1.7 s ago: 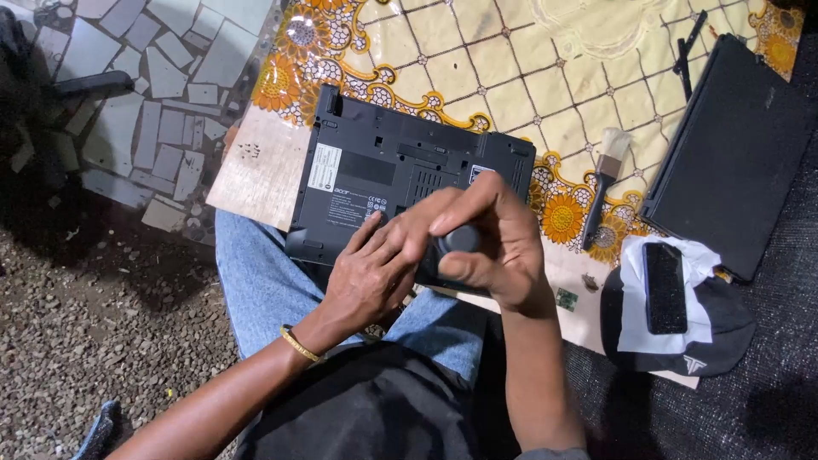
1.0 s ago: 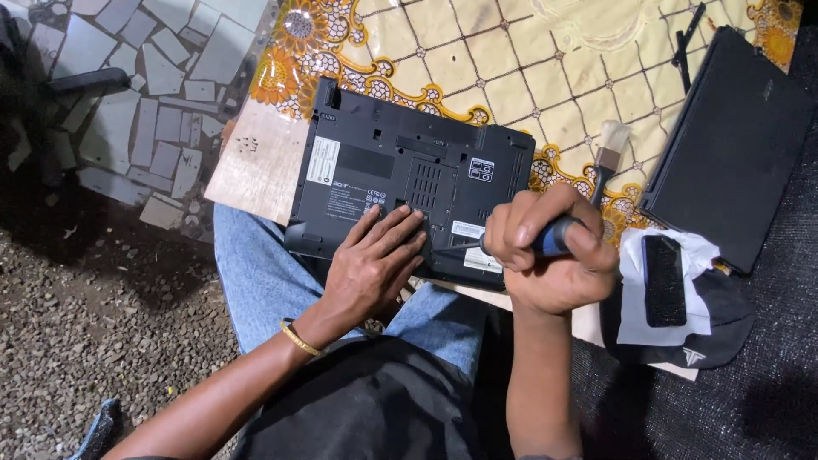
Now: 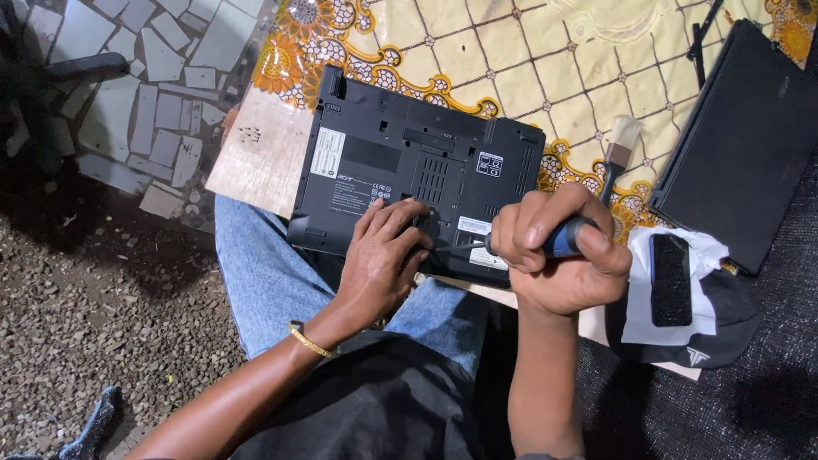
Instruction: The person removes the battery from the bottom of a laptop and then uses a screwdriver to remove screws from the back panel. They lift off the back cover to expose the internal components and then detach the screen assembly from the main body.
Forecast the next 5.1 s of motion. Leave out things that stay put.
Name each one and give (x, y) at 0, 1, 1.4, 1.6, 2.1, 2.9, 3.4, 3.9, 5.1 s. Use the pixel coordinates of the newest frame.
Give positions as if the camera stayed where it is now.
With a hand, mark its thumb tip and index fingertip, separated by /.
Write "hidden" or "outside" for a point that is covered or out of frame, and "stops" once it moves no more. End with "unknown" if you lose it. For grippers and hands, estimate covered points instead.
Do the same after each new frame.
blue-handled screwdriver: (547, 239) (549, 238) (486, 276) (504, 256) (485, 246) (492, 240) (518, 235) (502, 244) (378, 171)
left hand: (427, 250)/(429, 248) (428, 250)/(420, 250) (426, 251)/(420, 249) (425, 251)/(419, 249) (497, 291)/(472, 229) (492, 249)/(495, 219) (525, 280)/(524, 214) (507, 264)/(481, 227) (406, 205)/(407, 187)
right hand: (576, 238)/(537, 244) (586, 232)/(540, 239) (496, 294)/(487, 274) (516, 256)/(503, 227) (472, 260)/(492, 229) (498, 252)/(510, 232) (506, 242)/(570, 219) (485, 242)/(496, 223) (431, 331)/(422, 324)

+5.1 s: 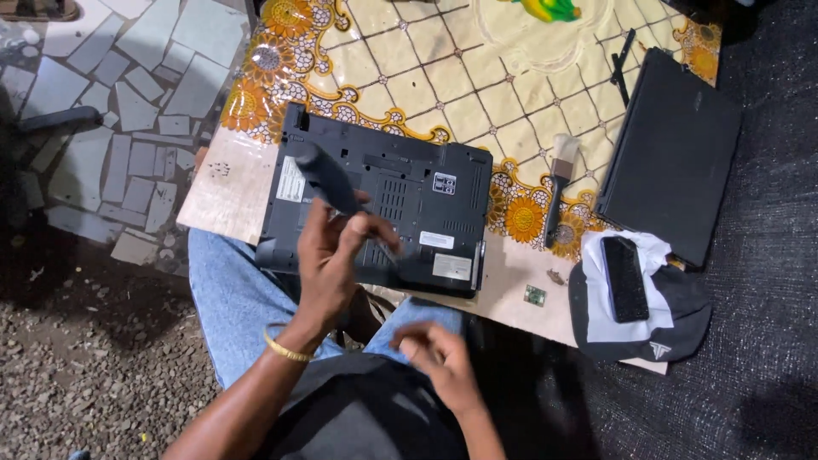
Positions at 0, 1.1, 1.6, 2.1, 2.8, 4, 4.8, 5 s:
blue-handled screwdriver: (336, 189) (392, 199) (375, 193) (498, 317) (493, 274) (535, 314) (559, 200) (540, 188)
thick black laptop with white labels underneath: (377, 201) (377, 201) (377, 201) (377, 201) (380, 207) (382, 276) (417, 162) (406, 177)
left hand: (362, 217)/(364, 203) (394, 222)/(388, 215) (379, 220)/(370, 211) (366, 342)/(378, 331) (303, 280)/(265, 225) (274, 326)/(247, 262) (309, 132)/(296, 154) (319, 127)/(305, 153)
right hand: (404, 343)/(396, 338) (360, 386)/(382, 389) (373, 361)/(376, 358) (475, 309)/(465, 311) (474, 277)/(481, 294) (528, 325)/(513, 300) (517, 198)/(529, 210) (510, 183)/(510, 206)

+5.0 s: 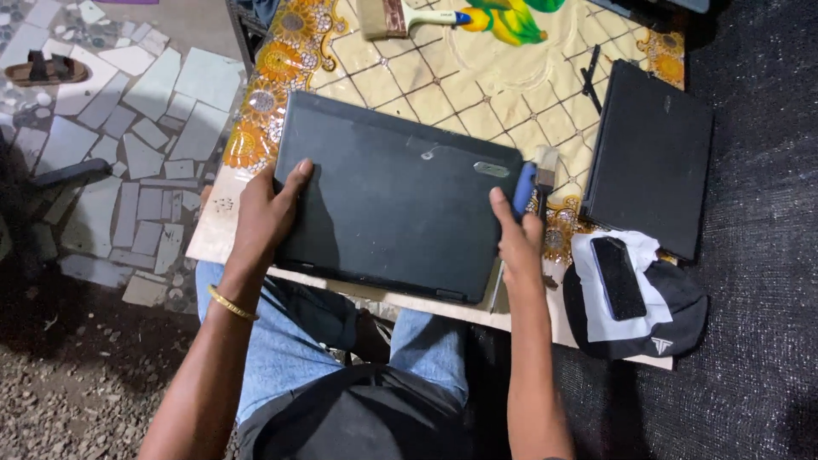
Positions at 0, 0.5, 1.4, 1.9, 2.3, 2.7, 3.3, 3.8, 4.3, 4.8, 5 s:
blue-handled screwdriver: (523, 195) (491, 209) (418, 219) (326, 248) (333, 251) (326, 249) (290, 237) (238, 160) (208, 175) (221, 226) (187, 225)
thick black laptop with white labels underneath: (395, 195) (381, 203) (378, 201) (378, 201) (378, 201) (378, 201) (378, 201) (378, 201) hidden hidden hidden
slim dark grey Acer laptop: (648, 158) (648, 158) (648, 158) (650, 156) (660, 151) (668, 143) (712, 133) (423, 221) (381, 207) stops
left hand: (311, 156)/(300, 182) (310, 178)/(292, 189) (398, 277)/(408, 284) (316, 296)/(326, 310) (320, 297)/(327, 312) (313, 298)/(319, 315) (293, 287)/(308, 300) (262, 224)/(270, 232) (259, 234)/(252, 231) (258, 281)/(241, 253) (254, 277)/(239, 250)
right hand: (493, 193)/(498, 215) (474, 216)/(477, 229) (451, 226)/(444, 206) (621, 207)/(605, 224) (648, 186)/(624, 198) (649, 156)/(639, 170) (791, 223)/(787, 225) (531, 281)/(531, 250) (498, 234)/(490, 258) (486, 296)/(502, 276) (487, 296)/(502, 279)

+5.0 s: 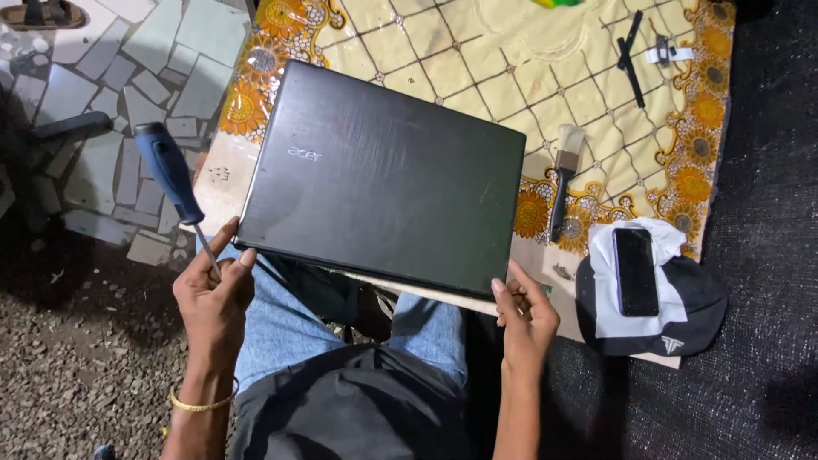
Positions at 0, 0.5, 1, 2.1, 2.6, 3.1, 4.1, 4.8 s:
blue-handled screwdriver: (179, 194) (165, 193) (177, 201) (532, 312) (531, 195) hidden hidden hidden
slim dark grey Acer laptop: (386, 179) (385, 181) (385, 181) (386, 181) (386, 181) (382, 181) (371, 217) (370, 227)
left hand: (250, 253)/(236, 223) (255, 250)/(232, 221) (256, 258)/(234, 228) (467, 378)/(474, 350) (308, 276)/(303, 254) (357, 282)/(357, 239) (353, 295)/(360, 287) (402, 116)/(351, 140)
right hand: (496, 284)/(512, 267) (485, 291)/(511, 266) (459, 294)/(514, 265) (537, 300)/(535, 296) (523, 211)/(546, 197) (428, 133)/(444, 102) (422, 168)/(443, 158) (386, 308)/(390, 284)

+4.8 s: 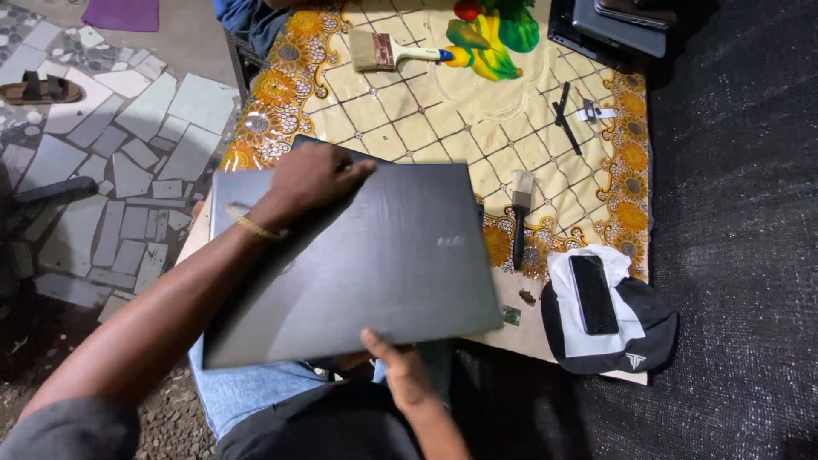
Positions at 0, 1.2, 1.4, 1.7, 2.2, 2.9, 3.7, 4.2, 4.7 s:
slim dark grey Acer laptop: (351, 258) (365, 221) (364, 216) (364, 221) (362, 217) (363, 216) (373, 195) (372, 182) (371, 179)
left hand: (377, 163)/(334, 185) (397, 167)/(388, 151) (375, 252)/(375, 206) (360, 306)/(373, 256) (356, 302)/(370, 263) (365, 291)/(367, 263) (412, 105)/(377, 110) unknown
right hand: (369, 334)/(371, 315) (366, 315)/(346, 321) (491, 313)/(472, 313) (478, 301)/(480, 291) (442, 313)/(481, 286) (444, 310)/(479, 295) (457, 293)/(477, 282) (457, 294)/(482, 284) (455, 297)/(474, 284)

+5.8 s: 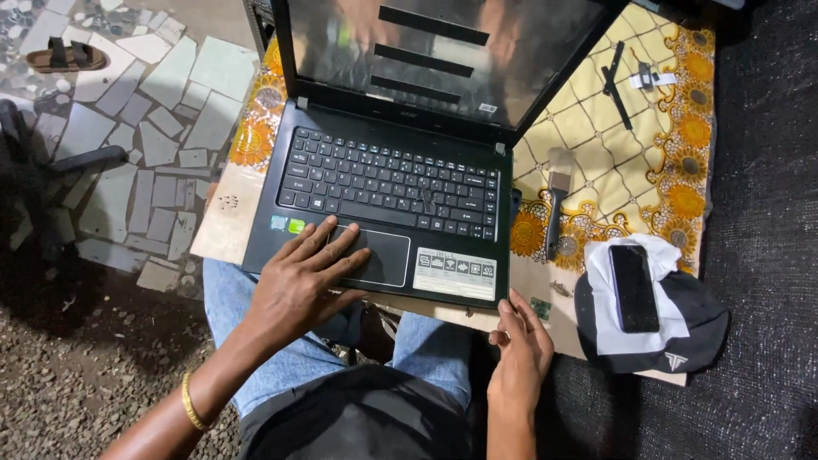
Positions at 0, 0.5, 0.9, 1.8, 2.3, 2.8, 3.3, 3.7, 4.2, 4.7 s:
slim dark grey Acer laptop: (394, 156) (393, 157) (392, 158) (392, 150) (389, 149) (390, 152) (392, 153) (391, 143) (398, 140) (400, 140)
left hand: (365, 292)/(369, 246) (376, 291)/(372, 248) (380, 291)/(369, 249) (387, 266)/(373, 237) (387, 261)/(371, 233) (378, 271)/(361, 246) (300, 269)/(290, 221) (295, 265)/(290, 226) (306, 235)/(278, 191) (303, 145)/(216, 72)
right hand: (503, 306)/(510, 291) (504, 303)/(508, 289) (521, 299)/(511, 297) (476, 286)/(504, 261) (473, 285)/(506, 261) (472, 287)/(507, 256) (479, 291)/(512, 255) (582, 182)/(596, 161) (624, 109)/(613, 100) (512, 209)/(535, 166)

